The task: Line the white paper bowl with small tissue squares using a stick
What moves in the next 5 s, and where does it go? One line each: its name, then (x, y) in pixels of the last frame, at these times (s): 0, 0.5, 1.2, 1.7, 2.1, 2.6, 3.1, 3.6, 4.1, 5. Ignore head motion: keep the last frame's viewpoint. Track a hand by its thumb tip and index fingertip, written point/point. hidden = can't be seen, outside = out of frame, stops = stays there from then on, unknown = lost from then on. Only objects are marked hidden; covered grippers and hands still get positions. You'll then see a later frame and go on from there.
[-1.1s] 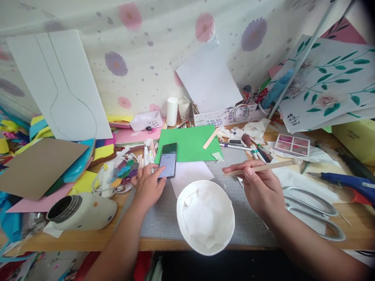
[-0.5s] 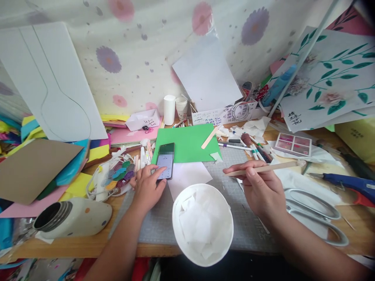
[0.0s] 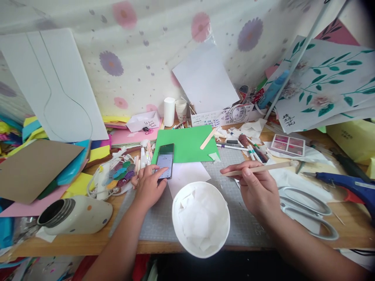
wooden craft stick: (258, 169) (264, 175) (226, 176) (226, 176) (226, 176) (226, 176) (226, 176) (221, 176) hidden hidden
left hand: (161, 178)/(167, 170) (158, 178)/(162, 169) (153, 221)/(153, 211) (153, 221)/(153, 212) (153, 208)/(158, 198) (156, 191)/(160, 180) (155, 189)/(160, 185) (155, 192)/(159, 188) (154, 191)/(159, 187) (156, 186)/(158, 176)
right hand: (245, 169)/(240, 170) (251, 176)/(242, 178) (273, 221)/(265, 213) (272, 220)/(264, 211) (271, 221)/(264, 212) (272, 220)/(264, 212) (266, 214)/(259, 208) (223, 185)/(224, 176) (239, 168)/(240, 161) unknown

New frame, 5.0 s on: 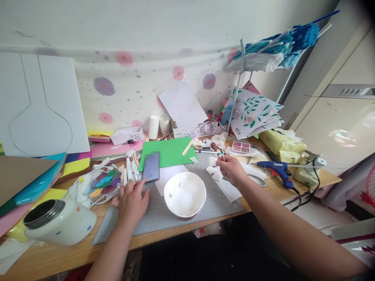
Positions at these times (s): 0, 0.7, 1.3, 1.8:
wooden craft stick: hidden (214, 155) (203, 152) (202, 156)

